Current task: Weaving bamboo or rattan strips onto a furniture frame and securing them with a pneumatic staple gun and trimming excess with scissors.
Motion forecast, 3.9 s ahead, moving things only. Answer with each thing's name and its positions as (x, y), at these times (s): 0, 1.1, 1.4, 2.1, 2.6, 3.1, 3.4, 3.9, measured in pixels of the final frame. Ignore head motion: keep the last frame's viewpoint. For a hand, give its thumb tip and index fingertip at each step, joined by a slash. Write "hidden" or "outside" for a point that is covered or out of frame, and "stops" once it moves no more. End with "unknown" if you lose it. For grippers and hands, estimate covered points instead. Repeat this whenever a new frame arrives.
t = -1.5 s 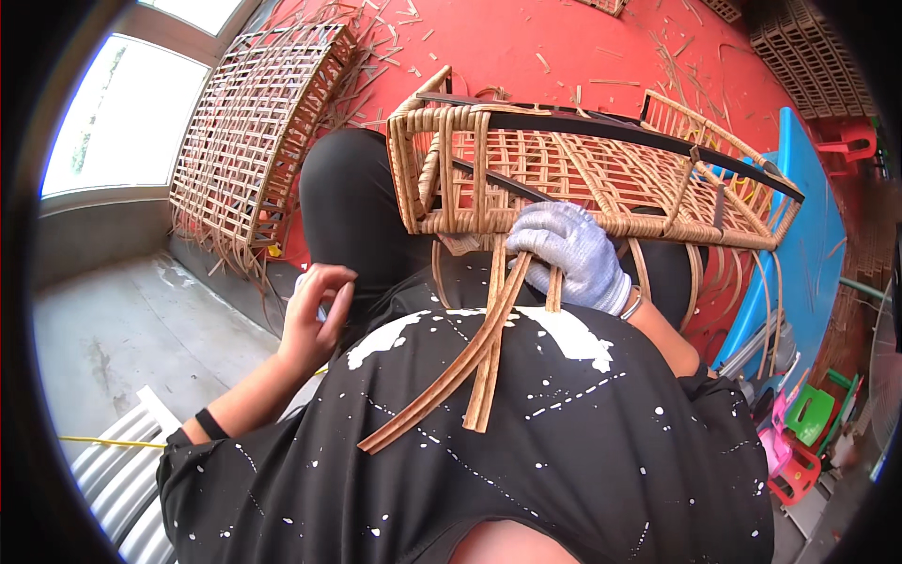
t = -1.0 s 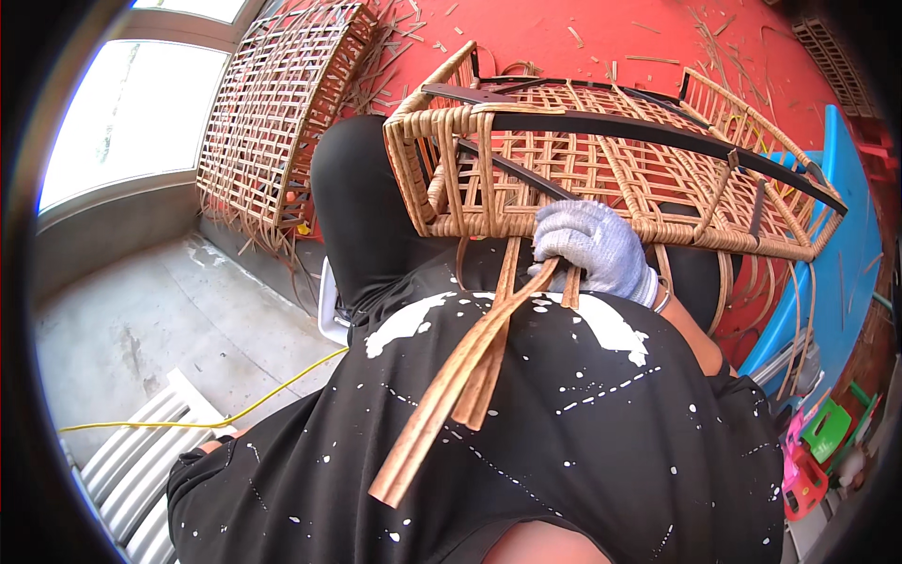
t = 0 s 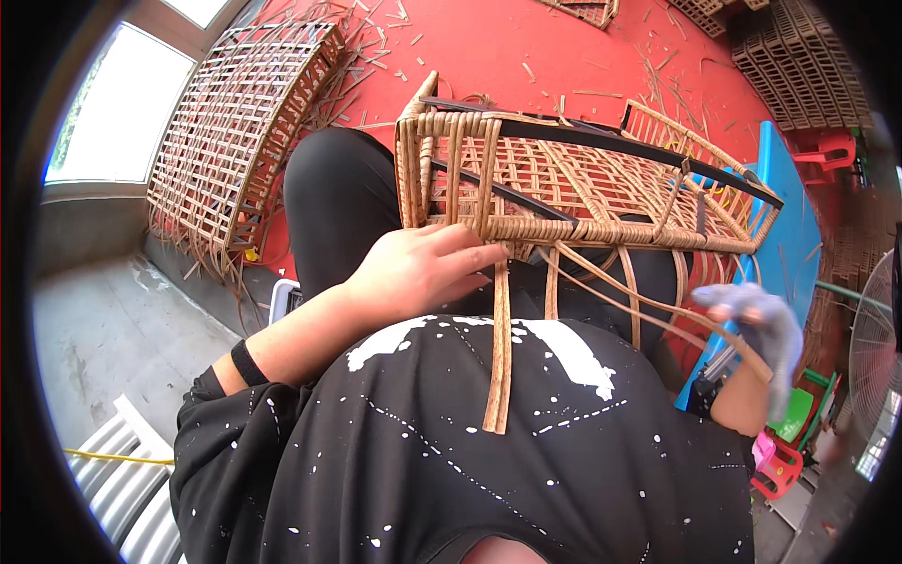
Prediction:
short rattan strip: (500, 345) (473, 214) (519, 170) (529, 103) (520, 150) (523, 143) (520, 192) (519, 203)
long rattan strip: (676, 310) (672, 344) stops
left hand: (477, 282)/(498, 254) (486, 268)/(495, 252) (500, 268)/(500, 256) (512, 116)/(511, 104) (517, 140)/(502, 148) (528, 129)/(515, 134) (518, 156)/(502, 160) (500, 238)/(497, 227)
right hand: (773, 413)/(745, 308) (518, 259)/(523, 216) (525, 266)/(523, 233) (524, 278)/(516, 249) (527, 278)/(521, 248) (536, 167)/(535, 135) (520, 174)/(512, 154) (509, 179)/(511, 160)

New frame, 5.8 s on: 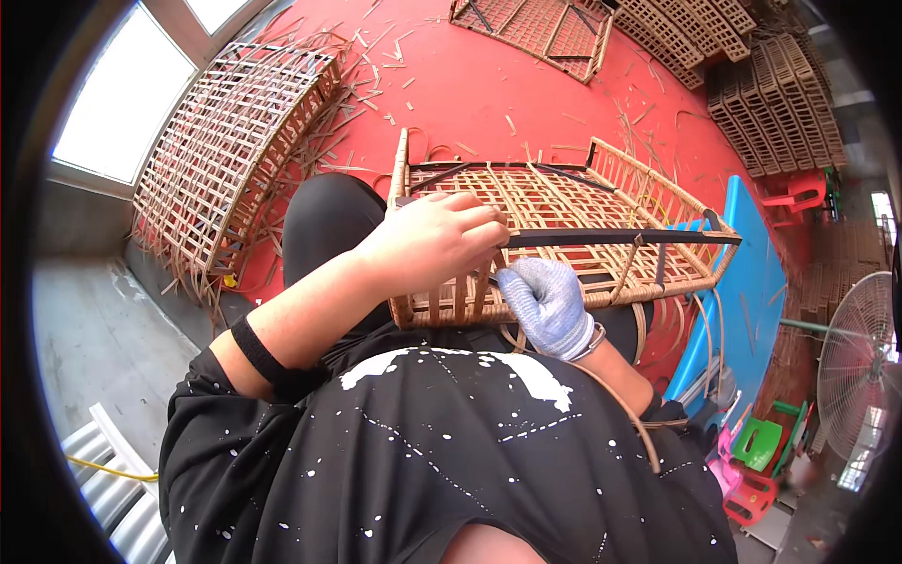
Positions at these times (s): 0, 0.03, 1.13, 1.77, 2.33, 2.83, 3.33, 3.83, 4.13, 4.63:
short rattan strip: (486, 275) (486, 275) (490, 265) (500, 237) (495, 240) (509, 237) (512, 240) (514, 238) (512, 236) (530, 201)
left hand: (487, 259)/(496, 237) (485, 257)/(495, 236) (512, 219)/(502, 232) (483, 258)/(495, 225) (499, 242)/(495, 218) (504, 249)/(499, 227) (504, 247)/(501, 230) (499, 257)/(503, 225) (498, 249)/(490, 230) (493, 252)/(494, 224)
right hand: (501, 276)/(513, 295) (499, 276)/(513, 295) (532, 256)/(539, 287) (493, 190)/(523, 204) (482, 209)/(503, 213) (529, 251)/(538, 253) (509, 255)/(505, 280) (525, 238)/(527, 275) (531, 258)/(536, 275) (513, 237)/(524, 220)

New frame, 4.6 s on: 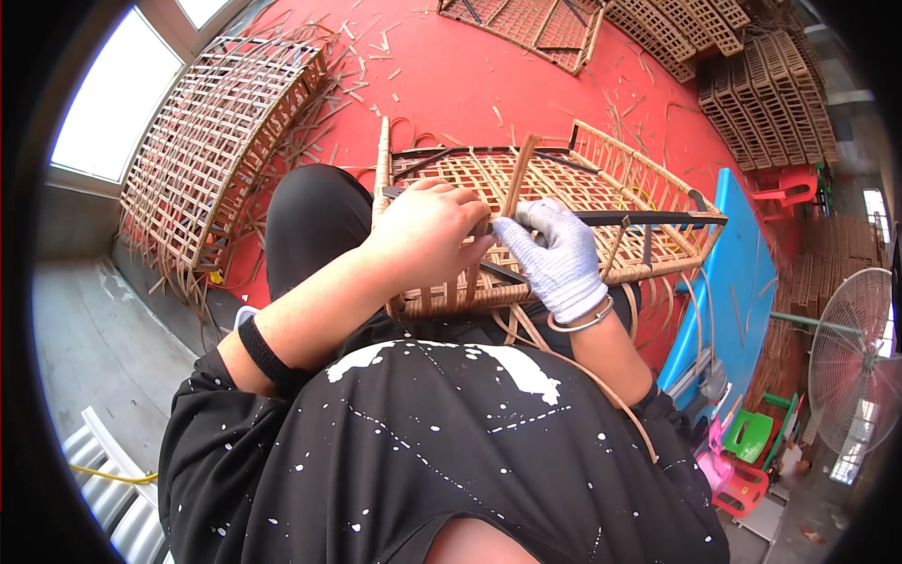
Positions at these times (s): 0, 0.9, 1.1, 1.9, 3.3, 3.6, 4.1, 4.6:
short rattan strip: (514, 190) (513, 221) (509, 218) (511, 223) (484, 198) (490, 221) (493, 228) (500, 227)
left hand: (477, 242)/(478, 214) (477, 292)/(454, 302) (477, 288)/(461, 305) (472, 239)/(479, 227) (469, 247)/(482, 226) (487, 242)/(483, 217) (491, 244)/(486, 220) (483, 245)/(485, 222)
right hand: (496, 227)/(508, 209) (524, 224)/(508, 249) (523, 227)/(509, 252) (532, 236)/(520, 262) (466, 163)/(486, 171) (467, 191)/(480, 193) (499, 253)/(502, 253) (507, 229)/(519, 255)

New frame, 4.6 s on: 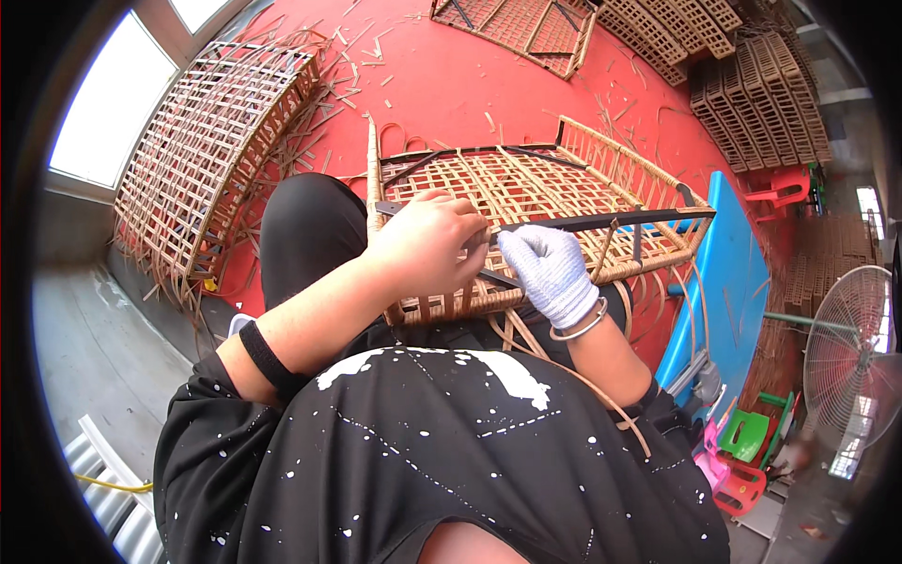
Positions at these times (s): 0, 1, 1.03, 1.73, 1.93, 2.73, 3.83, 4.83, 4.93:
woven rattan furniture frame: (538, 211) (547, 235) (546, 235) (543, 270) (541, 285) (560, 276) (550, 276) (591, 288) (590, 288)
short rattan strip: (492, 234) (490, 225) (491, 227) (486, 217) (484, 233) (493, 245) (511, 237) (480, 220) (476, 221)
left hand: (475, 252)/(477, 229) (489, 246)/(480, 224) (489, 246)/(478, 224) (482, 226)/(468, 205) (487, 244)/(478, 230) (490, 264)/(490, 229) (504, 260)/(484, 239) (474, 228)/(468, 202) (468, 228)/(463, 200)
right hand: (499, 236)/(511, 262) (485, 198)/(507, 202) (490, 191)/(513, 195) (534, 321)/(552, 300) (520, 349)/(542, 321) (510, 252)/(492, 267) (527, 248)/(533, 239) (740, 318)/(732, 324) (734, 361)/(721, 381)

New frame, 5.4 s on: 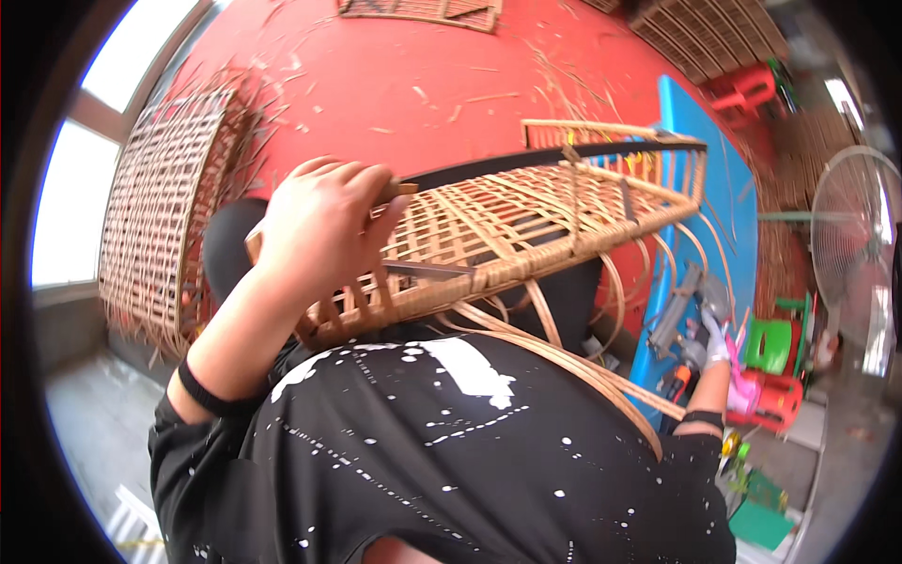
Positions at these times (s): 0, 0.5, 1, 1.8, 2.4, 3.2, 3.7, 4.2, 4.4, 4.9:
woven rattan furniture frame: (500, 226) (472, 222) (469, 224) (450, 226) (445, 224) (464, 225) (501, 224) (476, 230) (491, 227) (474, 224)
short rattan strip: (400, 189) (399, 184) (403, 186) (403, 184) (407, 184) (396, 185) (404, 188) (399, 187) (312, 186) (312, 186)
pneumatic staple gun: (691, 313) (718, 335) (808, 288) (469, 272) (471, 264) (736, 222) (722, 309) (694, 304) (694, 306) (708, 298)
left hand: (397, 199)/(376, 195) (408, 201)/(391, 187) (413, 199)/(391, 191) (422, 196)/(395, 192) (418, 207)/(394, 192) (411, 194)/(407, 159) (395, 204)/(401, 170) (391, 200)/(399, 159) (339, 216)/(333, 160) (285, 277)/(269, 255)
right hand: (705, 309)/(700, 312) (735, 326)/(730, 329) (798, 331)/(803, 281) (549, 285)/(533, 226) (548, 278)/(520, 216) (713, 260)/(730, 230) (740, 306)/(730, 298) (723, 302)/(707, 301) (706, 302)/(717, 320) (600, 255)/(615, 210)

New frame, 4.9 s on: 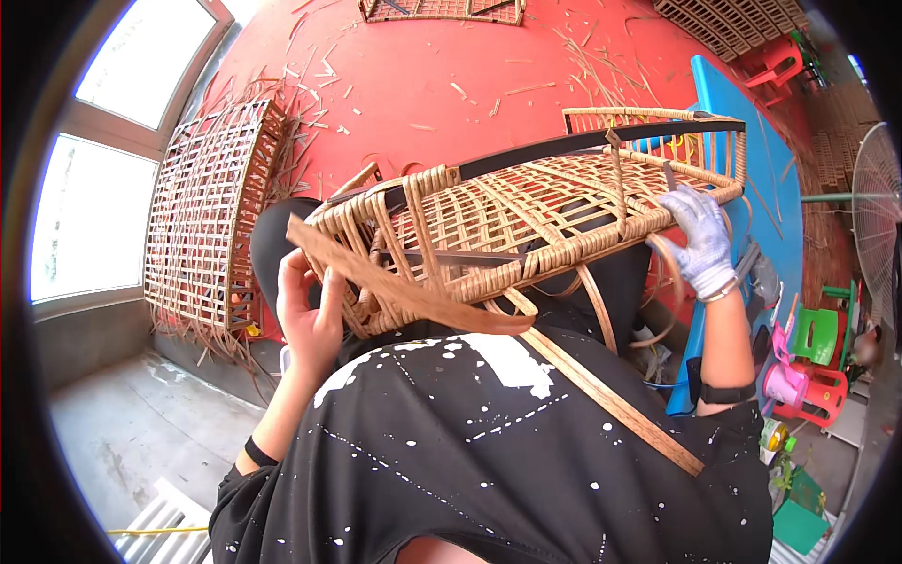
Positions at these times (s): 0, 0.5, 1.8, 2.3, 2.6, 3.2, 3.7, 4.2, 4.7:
woven rattan furniture frame: (521, 211) (519, 173) (501, 128) (484, 136) (500, 198) (475, 204) (470, 197) (464, 199) (466, 204)
long rattan strip: (416, 299) (416, 299) (416, 299) (416, 299) (416, 299) (416, 299) (416, 299) (368, 214) (399, 395)
left hand: (333, 272)/(317, 251) (288, 167)/(309, 163) outside (279, 129)/(289, 131) (304, 208)/(296, 187) (365, 277)/(359, 246) (426, 303)/(449, 280) (411, 309)/(424, 286) (409, 300)/(415, 281)
right hand: (649, 241)/(661, 194) (622, 183)/(649, 162) (690, 13)/(711, 31) (597, 163)/(627, 144) (609, 230)/(635, 206) (648, 301)/(606, 199) (479, 304)/(450, 240) (459, 275)/(461, 257) (481, 312)/(460, 305)

